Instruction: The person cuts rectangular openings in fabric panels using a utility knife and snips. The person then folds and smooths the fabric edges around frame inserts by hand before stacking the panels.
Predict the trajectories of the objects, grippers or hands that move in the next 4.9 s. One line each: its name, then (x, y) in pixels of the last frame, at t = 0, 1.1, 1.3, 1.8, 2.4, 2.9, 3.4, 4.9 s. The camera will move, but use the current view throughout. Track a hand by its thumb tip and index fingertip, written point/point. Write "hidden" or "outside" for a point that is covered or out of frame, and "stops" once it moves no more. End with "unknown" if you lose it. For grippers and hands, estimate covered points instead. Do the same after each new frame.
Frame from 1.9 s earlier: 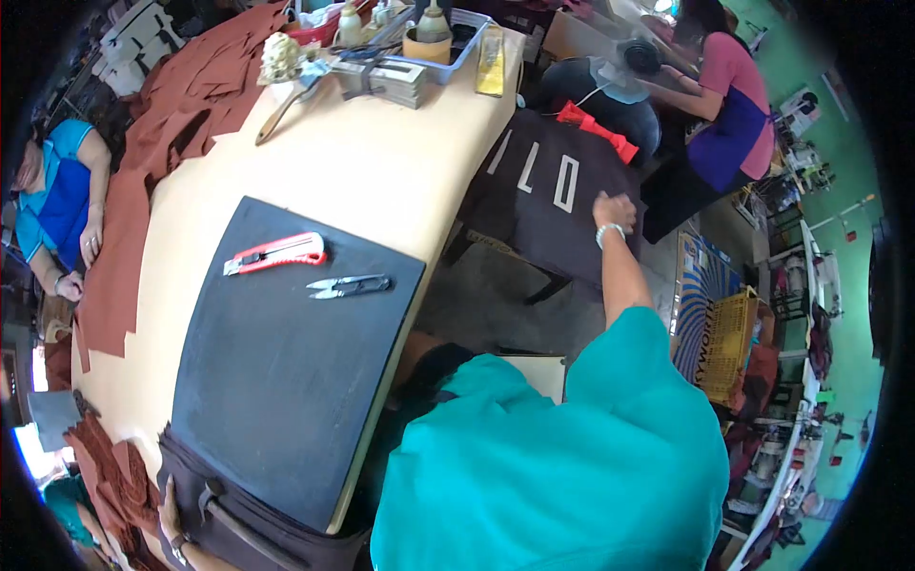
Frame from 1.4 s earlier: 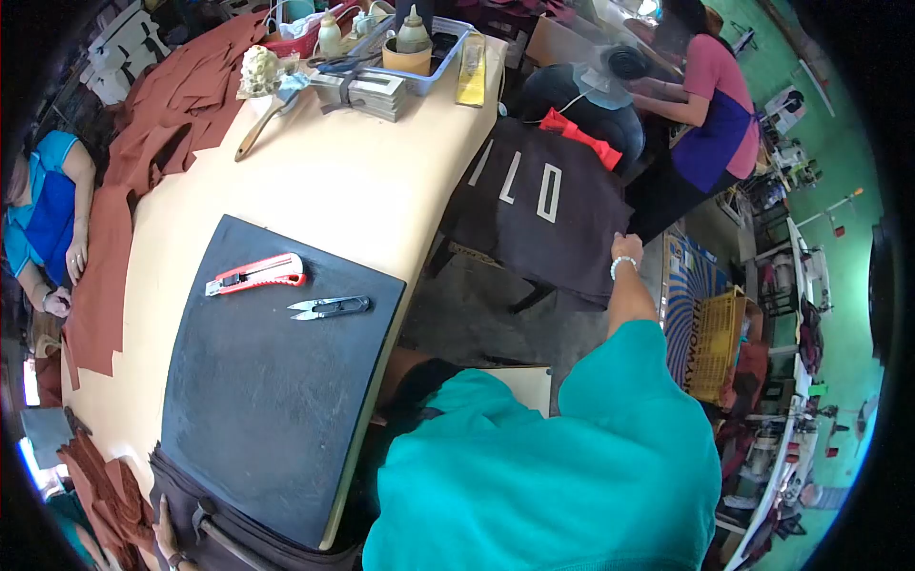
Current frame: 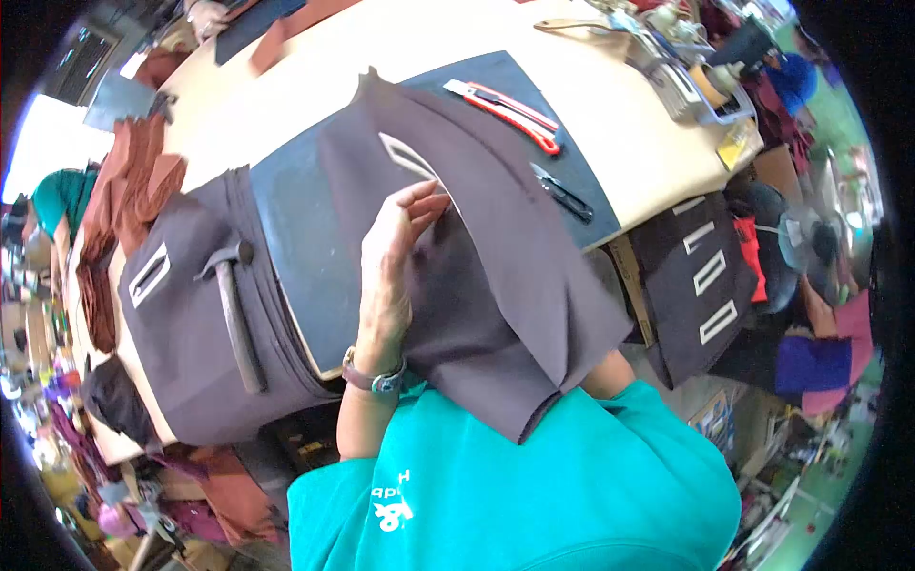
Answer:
dark fabric panel with rectangular frame insert: (472, 250) (344, 314) (211, 413) (244, 379) (317, 338) (336, 326) (321, 324) (300, 315)
red utility knife: (508, 114) (508, 114) (508, 114) (508, 114) (508, 114) (508, 114) (398, 147) (379, 235)
left hand: (393, 212)/(431, 187) (263, 288)/(248, 261) (279, 398)/(272, 383) (338, 216)/(345, 209) (379, 282)/(315, 228) (423, 276)/(337, 236) stops
right hand: (470, 211)/(446, 194) (484, 167)/(484, 160) (306, 403)/(300, 386) (437, 217)/(433, 206) (448, 310)/(464, 305) (508, 110)/(529, 79) (388, 184)/(395, 175) (398, 246)/(357, 216)

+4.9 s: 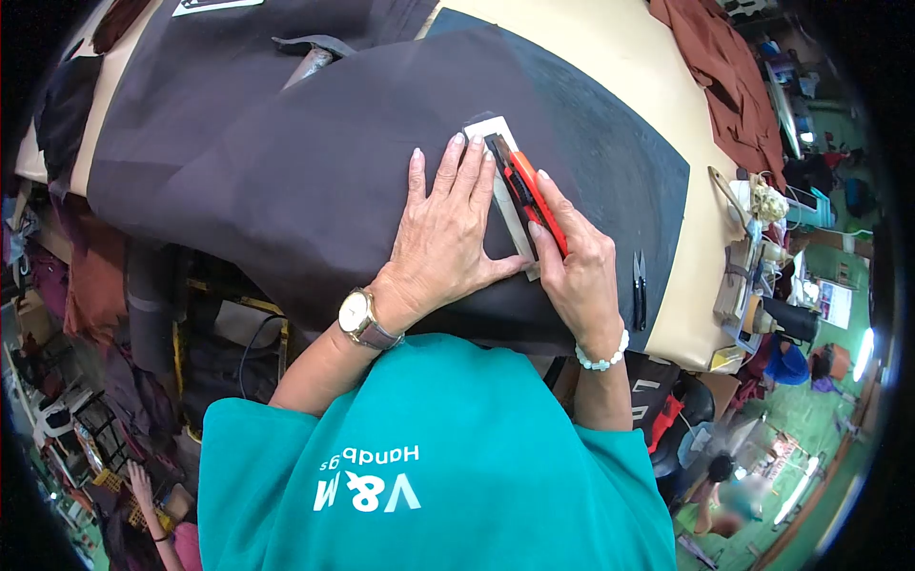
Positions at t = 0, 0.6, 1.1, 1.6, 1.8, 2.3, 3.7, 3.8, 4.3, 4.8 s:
dark fabric panel with rectangular frame insert: (379, 186) (381, 187) (377, 190) (383, 189) (387, 183) (458, 207) (408, 246) (414, 249) (460, 235) (476, 253)
red utility knife: (529, 197) (528, 169) (532, 185) (551, 234) (558, 256) (658, 242) (662, 187) stops
black thread snips: (639, 291) (639, 291) (639, 291) (639, 291) (639, 291) (639, 291) (532, 211) (533, 213) (540, 233) (561, 242)
left hand: (522, 260)/(488, 153) (522, 261)/(488, 152) (519, 258)/(486, 154) (524, 260)/(488, 153) (524, 260)/(488, 155) (428, 143)/(346, 54) (432, 157)/(405, 150) (427, 136)/(414, 135) (487, 150)/(474, 136) (530, 171)/(519, 159)
right hand: (540, 225)/(544, 170) (550, 202)/(539, 158) (553, 215)/(533, 165) (575, 273)/(563, 215) (583, 304)/(573, 248) (657, 246)/(655, 241) (548, 185)/(517, 176) (550, 202)/(518, 192) (567, 220)/(537, 217) (584, 223)/(572, 226)

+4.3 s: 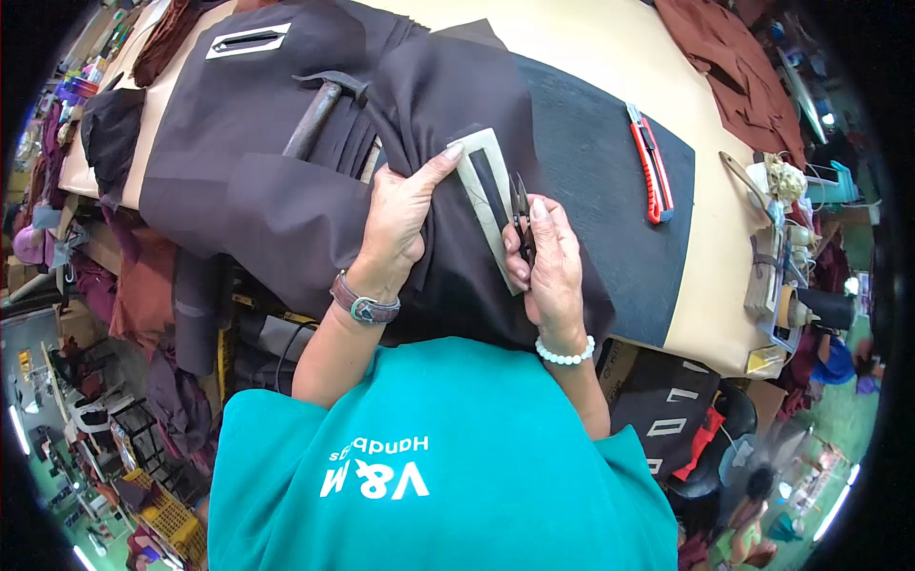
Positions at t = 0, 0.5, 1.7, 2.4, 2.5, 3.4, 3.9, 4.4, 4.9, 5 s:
dark fabric panel with rectangular frame insert: (429, 214) (432, 221) (446, 243) (451, 190) (460, 190) (466, 203) (494, 227) (497, 257) (469, 208) (462, 205)
black thread snips: (522, 218) (532, 221) (535, 233) (545, 247) (538, 241) (545, 239) (570, 278) (592, 236) (618, 277) (621, 282)
left hand: (457, 146)/(453, 139) (484, 155)/(482, 149) (498, 188)/(503, 172) (497, 173)/(502, 168) (504, 178)/(510, 170) (521, 198)/(529, 195) (551, 193)/(561, 187) (552, 210)/(567, 201) (467, 104)/(472, 88) (403, 84)/(369, 39)
right hand: (541, 201)/(519, 204) (548, 197)/(546, 206) (548, 208)/(548, 212) (561, 234)/(555, 244) (560, 241)/(548, 248) (558, 238)/(560, 240) (572, 253)/(569, 213) (580, 228)/(592, 210) (562, 276)/(567, 241) (586, 276)/(587, 254)

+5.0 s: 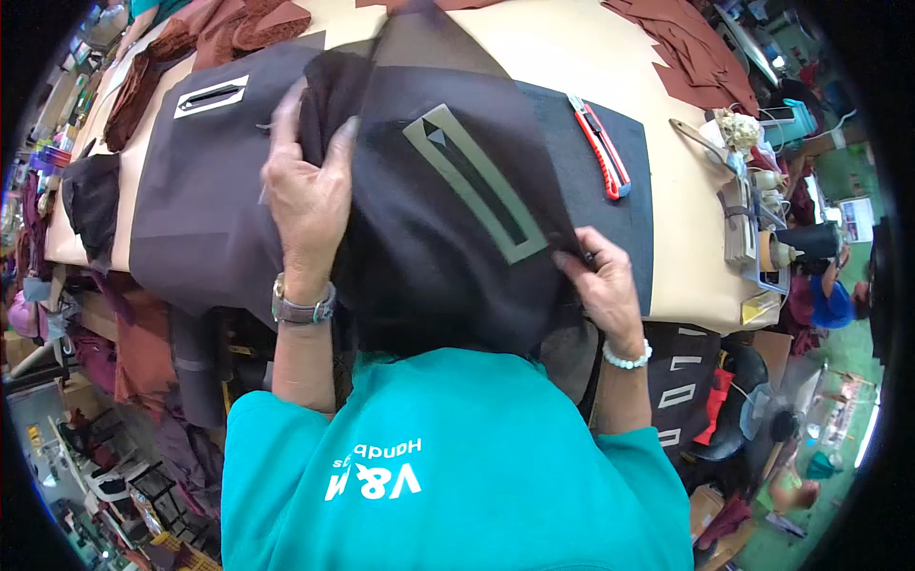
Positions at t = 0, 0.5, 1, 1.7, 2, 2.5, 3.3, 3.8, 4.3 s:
dark fabric panel with rectangular frame insert: (422, 214) (223, 176) (237, 173) (373, 204) (368, 215) (375, 197) (400, 187) (397, 192) (375, 196)
black thread snips: (588, 258) (644, 212) (556, 223) (527, 204) (527, 210) (526, 226) (540, 217) (609, 241) hidden
left hand: (355, 119)/(320, 83) (152, 34)/(165, 13) (349, 106)/(323, 114) (497, 165)/(507, 158) (498, 171)/(510, 165) (492, 157)/(497, 154) (517, 178)/(527, 177) (507, 161)/(513, 150) (504, 166)/(514, 153)
right hand: (554, 260)/(551, 240) (609, 201)/(615, 167) (559, 206)/(536, 183) (540, 188)/(534, 188) (536, 190)/(538, 190) (540, 211)/(536, 215) (553, 205)/(559, 206) (606, 243)/(617, 233) (544, 191)/(539, 166)

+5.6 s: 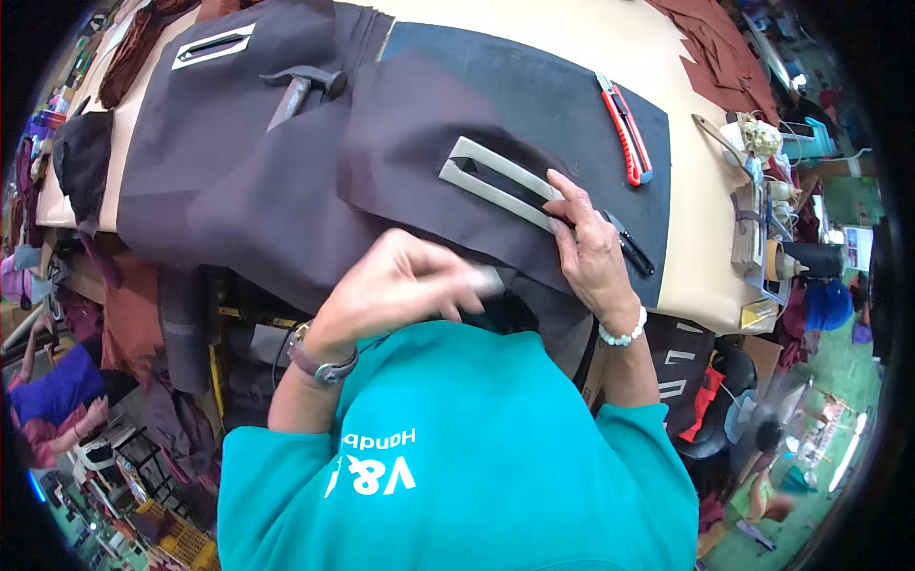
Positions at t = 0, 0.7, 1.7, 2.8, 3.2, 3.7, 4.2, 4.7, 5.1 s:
dark fabric panel with rectangular frame insert: (386, 200) (405, 206) (391, 199) (342, 200) (356, 39) (479, 102) (490, 142) (498, 146) (505, 149)
left hand: (475, 290)/(480, 282) (480, 214)/(493, 202) (424, 203)/(420, 188) (406, 227)/(384, 183) (512, 136)/(507, 26) (492, 181)/(517, 165) (502, 225)/(510, 193) (529, 214)/(517, 202) (534, 217)/(538, 199)
right hand: (558, 224)/(555, 173) (560, 244)/(557, 220) (493, 206)/(531, 140) (393, 171)/(412, 158) outside (678, 200)/(724, 203) (585, 221)/(587, 194) stops

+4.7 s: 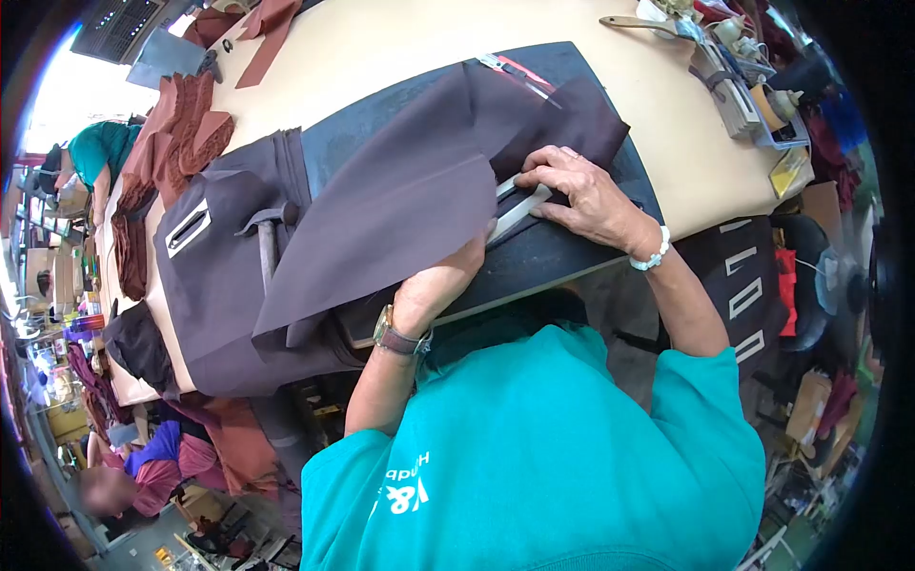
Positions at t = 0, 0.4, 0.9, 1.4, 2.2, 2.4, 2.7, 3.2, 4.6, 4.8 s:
dark fabric panel with rectangular frame insert: (422, 193) (428, 192) (429, 196) (424, 187) (403, 206) (402, 204) (394, 219) (386, 214) (177, 373) (219, 417)
left hand: (486, 229)/(471, 226) (490, 231)/(485, 212) (458, 256)/(458, 228) (485, 241)/(489, 225) (445, 271)/(439, 263) (446, 268)/(438, 260) (442, 278)/(430, 273) (443, 287)/(402, 232) (203, 396)/(194, 378) (208, 455)/(200, 443)
right hand: (542, 208)/(525, 183) (541, 207)/(522, 182) (547, 204)/(538, 193) (526, 187)/(519, 154) (505, 209)/(496, 142) (476, 232)/(467, 175) (481, 222)/(483, 150) (465, 243)/(469, 159) (47, 207)/(23, 207) (248, 431)/(219, 408)

